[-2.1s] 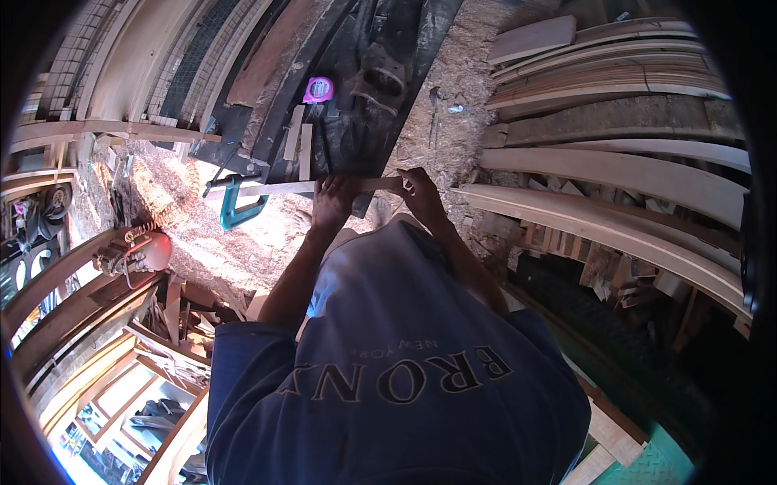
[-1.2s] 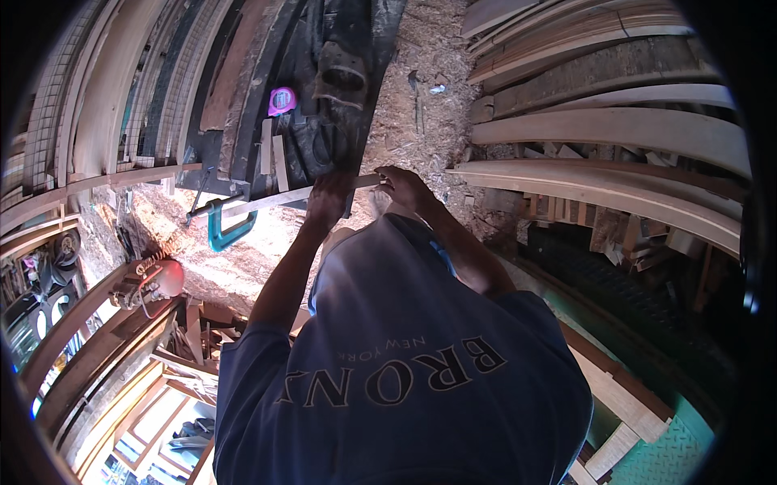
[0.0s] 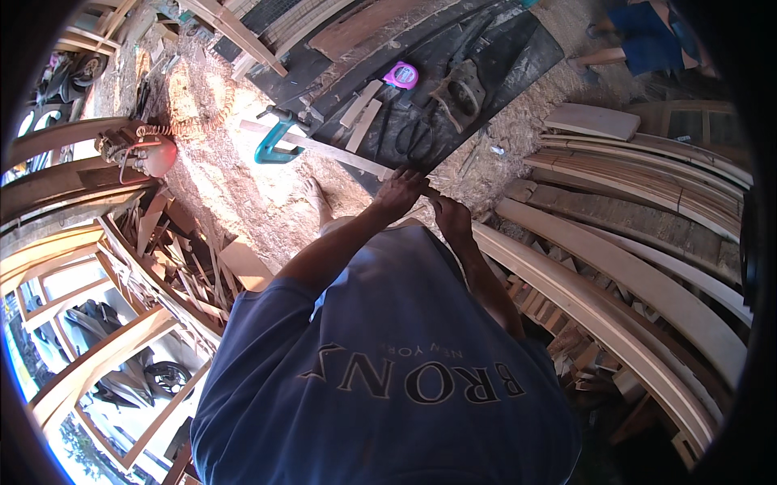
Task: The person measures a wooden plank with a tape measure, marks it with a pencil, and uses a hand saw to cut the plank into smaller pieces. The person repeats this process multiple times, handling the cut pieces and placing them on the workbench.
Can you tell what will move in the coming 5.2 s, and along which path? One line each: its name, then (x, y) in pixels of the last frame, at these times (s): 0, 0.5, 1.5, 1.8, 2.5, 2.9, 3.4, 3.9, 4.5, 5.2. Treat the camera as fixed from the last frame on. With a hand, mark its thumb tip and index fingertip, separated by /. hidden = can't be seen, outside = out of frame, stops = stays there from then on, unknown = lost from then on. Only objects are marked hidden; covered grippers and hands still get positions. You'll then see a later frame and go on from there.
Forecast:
long wooden strip: (338, 154) (352, 160) (350, 159) (344, 157) (344, 153) (348, 155) (346, 154) (350, 154) stops
dark pencil: (386, 125) (386, 125) (386, 125) (386, 125) (398, 116) (379, 152) (381, 150) (382, 149) (418, 140) (425, 125)
short wooden template piece: (421, 188) (427, 191) (417, 188) (419, 189) (425, 188) hidden hidden hidden (426, 170) (387, 102)
left hand: (417, 194)/(426, 184) (419, 193)/(429, 187) (416, 189)/(424, 189) (418, 194)/(425, 187) (423, 198)/(430, 183) (427, 194)/(434, 179) (426, 193)/(433, 176) (432, 192)/(435, 178) (426, 190)/(434, 180) (398, 120)/(387, 98)
right hand: (433, 202)/(432, 196) (434, 206)/(437, 200) (415, 228)/(422, 200) (438, 184)/(437, 182) (388, 133)/(393, 130) (380, 162)/(381, 155) (383, 160)/(383, 156) (383, 159)/(386, 155) (417, 145)/(425, 143) (427, 136)/(426, 125)

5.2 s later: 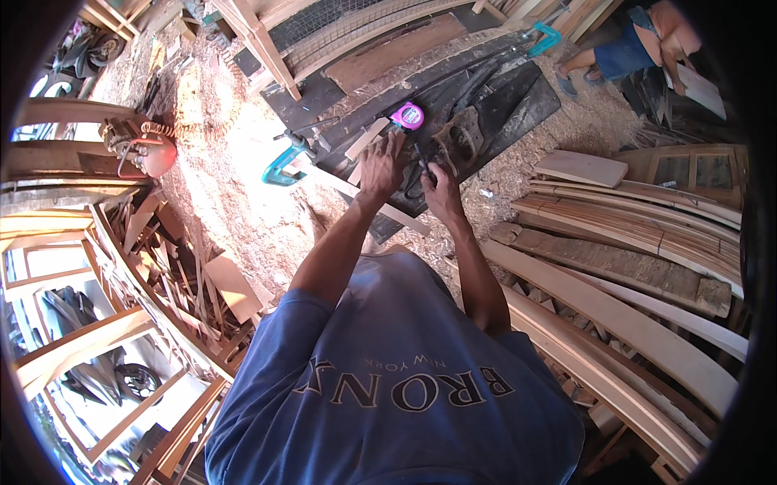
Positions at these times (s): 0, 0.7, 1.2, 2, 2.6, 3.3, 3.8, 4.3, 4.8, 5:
long wooden strip: (352, 192) (355, 195) (361, 209) (358, 207) (352, 203) stops
hand saw: (467, 127) (472, 125) (491, 132) (430, 365) (400, 319) (410, 316) (405, 329) (401, 337) (393, 344) (418, 303)
short wooden template piece: (391, 139) (387, 155) stops
left hand: (400, 158)/(392, 136) (369, 212)/(374, 197) (389, 239)/(395, 236) (395, 248)/(399, 241) (400, 239)/(392, 231) (397, 241)/(390, 235) (398, 240)/(391, 235) (400, 242)/(390, 233) (398, 235)/(391, 231) (396, 236)/(392, 232)
right hand: (425, 176)/(426, 165) (439, 167)/(454, 149) (467, 168)/(480, 155) (385, 416)/(375, 408) (349, 363)/(348, 365) (349, 370)/(356, 369) (346, 390)/(355, 386) (341, 396)/(352, 391) (335, 402)/(339, 396) (366, 352)/(364, 355)

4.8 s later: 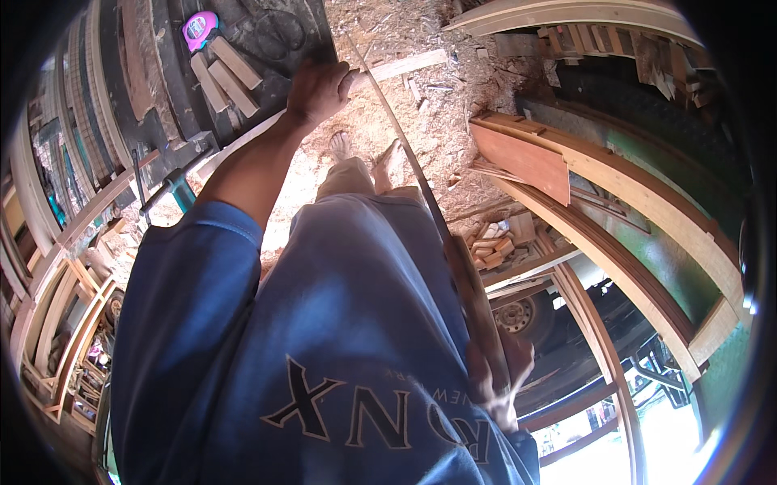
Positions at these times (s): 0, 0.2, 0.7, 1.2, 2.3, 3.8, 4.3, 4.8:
hand saw: (441, 226) (402, 136) (436, 219) (432, 238) (441, 255) (403, 159) (378, 103) (374, 95)
right hand: (467, 331)/(465, 322) (440, 245)/(446, 244) (460, 305)/(453, 286) (461, 336)/(463, 320) (462, 325)/(465, 311) (430, 262)/(433, 259) (411, 208)/(427, 200) (410, 185)/(414, 203)

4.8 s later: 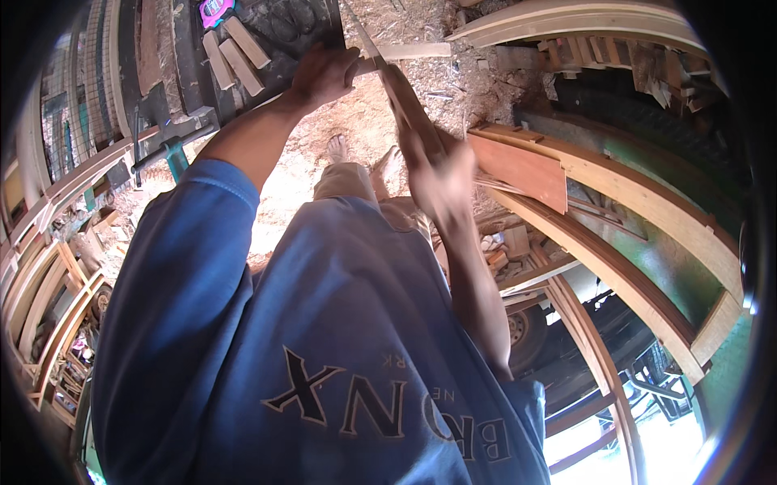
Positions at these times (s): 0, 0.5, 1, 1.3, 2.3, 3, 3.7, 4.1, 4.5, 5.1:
long wooden strip: (279, 97) (260, 110) (304, 150) (336, 178) hidden hidden hidden (375, 248) (377, 221) (354, 191)
hand saw: (382, 67) (474, 250) (452, 129) outside hidden outside outside hidden hidden hidden
short wooden offcut: hidden hidden (385, 63) (385, 63) (385, 63) (493, 62) (295, 51) (324, 202) (302, 174) (276, 138)
left hand: (352, 68)/(349, 66) (359, 76)/(366, 57) (405, 171)/(414, 159) (414, 166)/(418, 150) (362, 159)/(351, 157) (425, 139)/(417, 138) (365, 179)/(358, 178) (345, 204)/(321, 204) (333, 162)/(319, 164) (308, 120)/(297, 125)
right hand: (414, 157)/(416, 179) (464, 283)/(467, 282) (439, 164)/(448, 139) (320, 18)/outside (400, 83)/(404, 72) (499, 75)/(504, 69) (334, 38)/(334, 43) (327, 204)/(326, 189) (295, 192)/(307, 180) (256, 161)/(268, 149)

